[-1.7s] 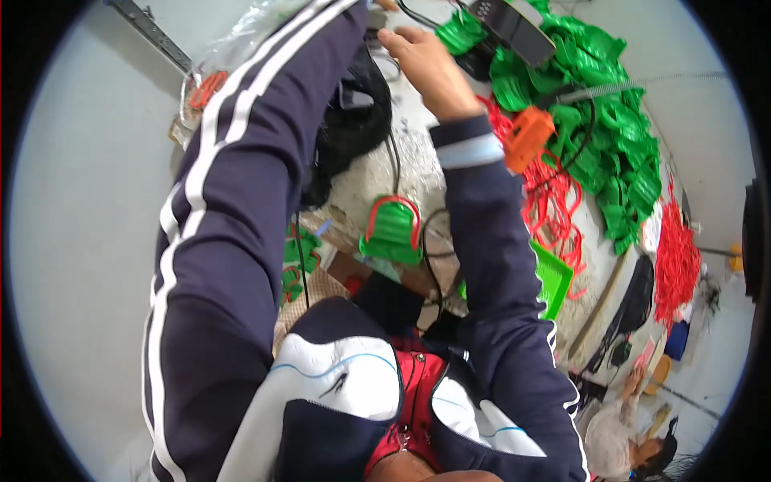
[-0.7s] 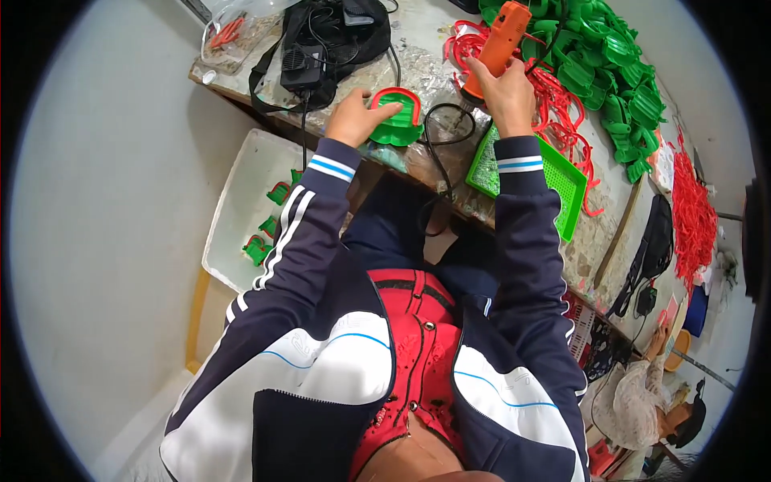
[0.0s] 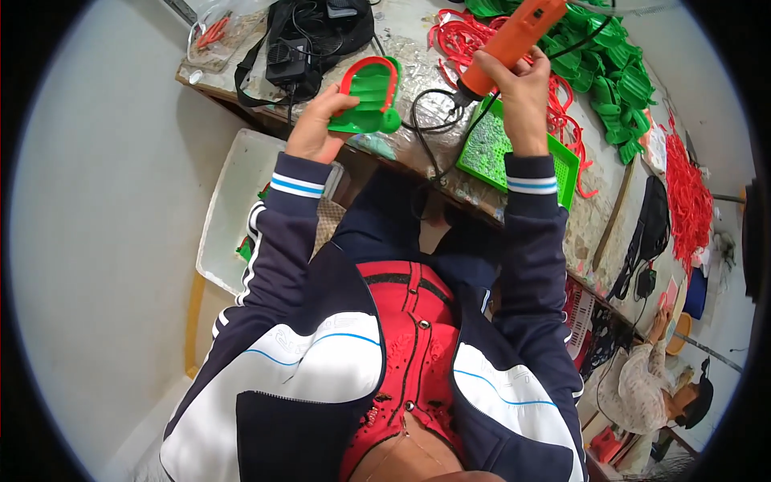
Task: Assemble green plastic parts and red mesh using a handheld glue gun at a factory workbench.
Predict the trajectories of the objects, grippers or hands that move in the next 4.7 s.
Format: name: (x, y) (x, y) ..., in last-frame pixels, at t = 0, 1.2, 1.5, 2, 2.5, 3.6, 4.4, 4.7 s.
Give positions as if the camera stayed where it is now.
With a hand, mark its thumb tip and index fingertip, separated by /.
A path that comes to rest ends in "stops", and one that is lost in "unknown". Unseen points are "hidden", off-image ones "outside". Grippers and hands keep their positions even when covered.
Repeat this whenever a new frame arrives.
orange electric screwdriver: (512, 45) (607, 144) (616, 150) (621, 131) (618, 129) (616, 181) (610, 170) (602, 170)
green plastic part with red arch: (367, 95) (473, 215) (478, 209) (494, 161) (504, 157) (486, 210) (488, 230) (487, 232)
left hand: (353, 95)/(363, 84) (460, 177)/(498, 202) (470, 185)/(502, 197) (487, 144)/(512, 145) (494, 146)/(508, 144) (469, 164)/(511, 194) (480, 190)/(509, 207) (478, 193)/(508, 209)
right hand: (479, 54)/(513, 43) (595, 146)/(611, 125) (603, 143)/(619, 129) (606, 119)/(614, 106) (601, 113)/(609, 102) (602, 167)/(612, 156) (593, 155)/(609, 148) (586, 152)/(601, 148)

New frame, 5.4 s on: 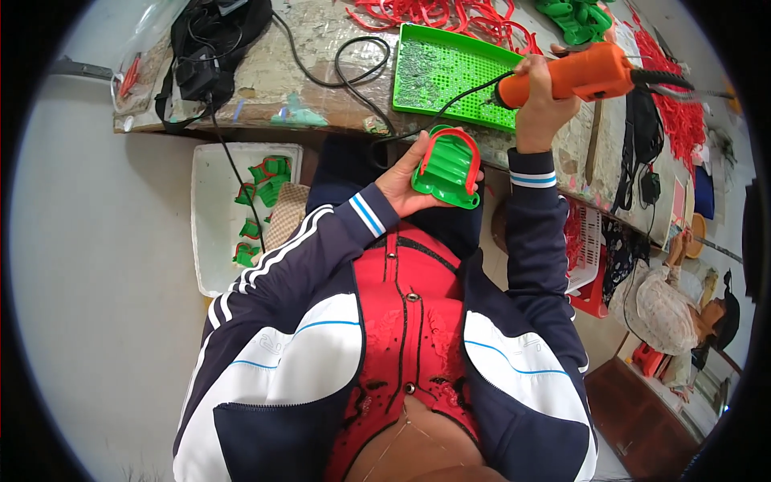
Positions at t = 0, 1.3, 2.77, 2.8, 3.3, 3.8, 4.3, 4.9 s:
orange electric screwdriver: (564, 76) (583, 104) (566, 112) (566, 114) (581, 87) (562, 80) (565, 87) (564, 86)
right hand: (535, 56)/(552, 48) (556, 77)/(569, 59) (520, 98)/(538, 69) (519, 97)/(537, 68) (545, 65)/(566, 53) (533, 61)/(551, 52) stops

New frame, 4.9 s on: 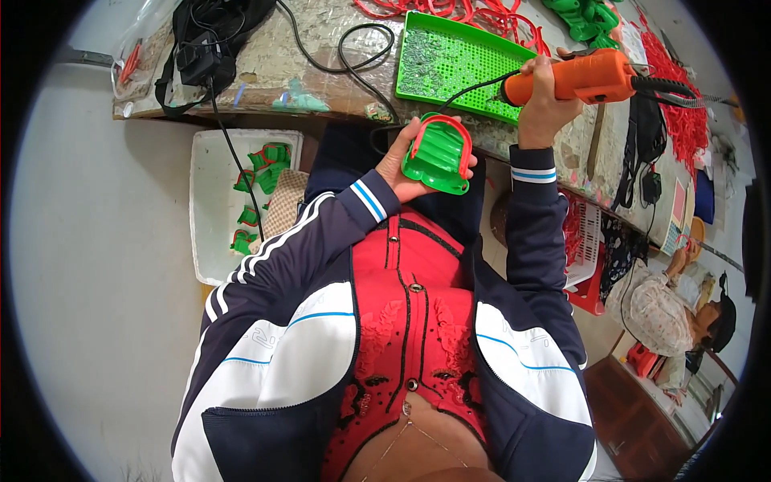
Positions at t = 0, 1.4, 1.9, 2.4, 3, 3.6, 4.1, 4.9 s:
orange electric screwdriver: (570, 80) (610, 88) (611, 94) (614, 105) (624, 123) (567, 123) (564, 109) (578, 88)
green plastic part with red arch: (438, 154) (449, 99) (454, 104) (460, 106) (439, 134) (428, 156) (436, 154) (443, 162)
left hand: (412, 113)/(461, 122) (420, 62)/(461, 71) (423, 66)/(459, 75) (429, 70)/(463, 77) (416, 89)/(468, 103) (398, 119)/(452, 138) (406, 125)/(456, 138) (413, 124)/(464, 133)
right hand: (540, 56)/(557, 51) (588, 58)/(603, 38) (586, 63)/(606, 41) (582, 70)/(605, 50) (593, 90)/(618, 63) (538, 100)/(558, 87) (534, 93)/(555, 81) (550, 62)/(570, 56)

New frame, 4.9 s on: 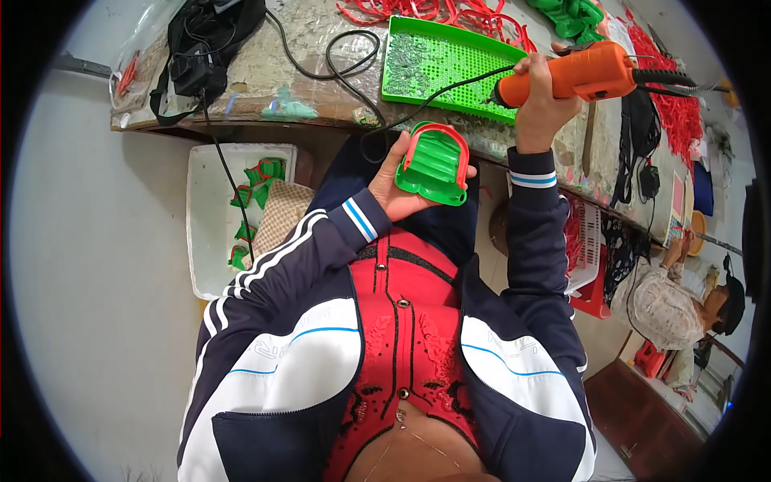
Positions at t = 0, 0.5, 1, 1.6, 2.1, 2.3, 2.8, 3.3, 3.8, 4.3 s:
orange electric screwdriver: (565, 78) (560, 77) (559, 81) (576, 154) (576, 169) (589, 152) (553, 97) (541, 98) (575, 105) (527, 33)
green plastic part with red arch: (434, 164) (434, 168) (429, 166) (426, 163) (424, 164) (420, 165) (414, 164) (395, 129) (372, 112) (374, 5)
left hand: (401, 126)/(454, 134) (407, 129)/(454, 136) (405, 128)/(449, 132) (401, 127)/(447, 136) (400, 130)/(442, 131) (398, 131)/(437, 132) (387, 132)/(433, 137) (349, 102)/(419, 101) (316, 82)/(394, 77) outside
right hand: (535, 55)/(554, 48) (530, 56)/(549, 47) (530, 57)/(549, 48) (558, 130)/(568, 98) (554, 144)/(568, 111) (559, 123)/(577, 97) (516, 78)/(538, 64) (505, 82)/(526, 65) (547, 73)/(564, 54) (463, 19)/outside

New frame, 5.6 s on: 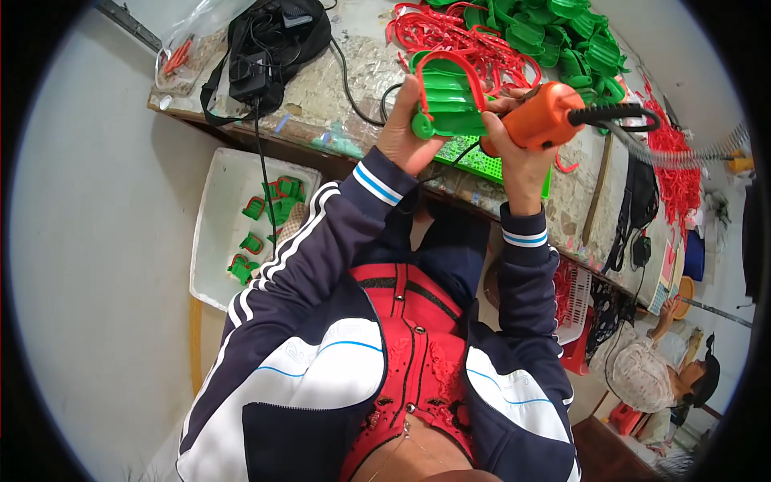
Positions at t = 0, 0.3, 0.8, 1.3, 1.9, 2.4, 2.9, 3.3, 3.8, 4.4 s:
orange electric screwdriver: (534, 120) (522, 98) (529, 92) (530, 90) (524, 94) (523, 86) (534, 94) (580, 122) (583, 131) (570, 131)
green plastic part with red arch: (448, 95) (452, 98) (459, 104) (464, 103) (470, 113) (462, 109) (441, 111) (424, 168) (452, 165) (447, 137)
left hand: (401, 70)/(461, 71) (424, 79)/(450, 66) (450, 82)/(463, 64) (455, 83)/(466, 60) (469, 92)/(474, 66) (452, 86)/(472, 71) (394, 82)/(453, 85) (378, 134)/(445, 141) (430, 141)/(471, 139) (423, 113)/(459, 112)
right hand: (488, 115)/(514, 91) (481, 105)/(501, 89) (492, 97)/(507, 82) (492, 102)/(503, 79) (491, 102)/(507, 80) (487, 103)/(498, 84) (495, 94)/(515, 81) (554, 101)/(568, 91) (553, 105)/(574, 94) (539, 98)/(564, 84)

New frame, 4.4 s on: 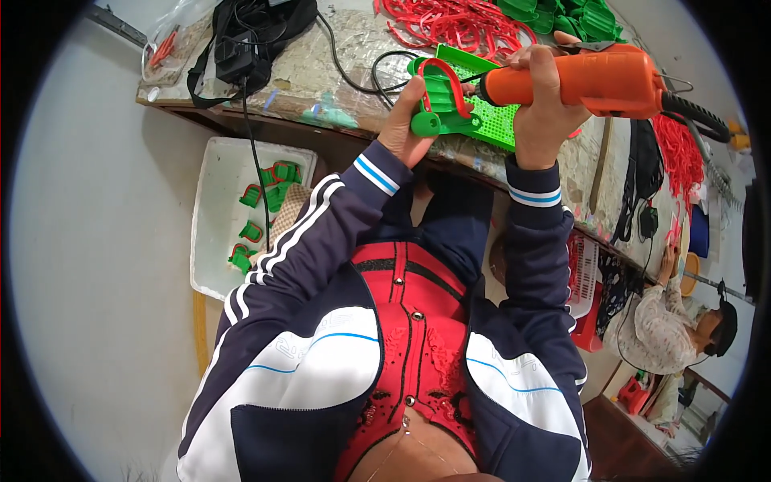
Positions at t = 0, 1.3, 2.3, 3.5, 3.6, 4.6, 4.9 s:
orange electric screwdriver: (571, 82) (591, 91) (594, 70) (540, 67) (539, 68) (578, 133) (574, 143)
green plastic part with red arch: (442, 99) (442, 96) (419, 84) (424, 156) (425, 157) (418, 150) (416, 148)
left hand: (414, 73)/(453, 74) (419, 75)/(455, 70) (382, 54)/(434, 60) (389, 122)/(445, 132) (390, 121)/(445, 132) unknown
right hand: (536, 47)/(561, 36) (570, 56)/(583, 41) (567, 41)/(575, 30) (510, 46)/(530, 40) (509, 46)/(530, 40) (566, 100)/(573, 75) (556, 113)/(566, 87)

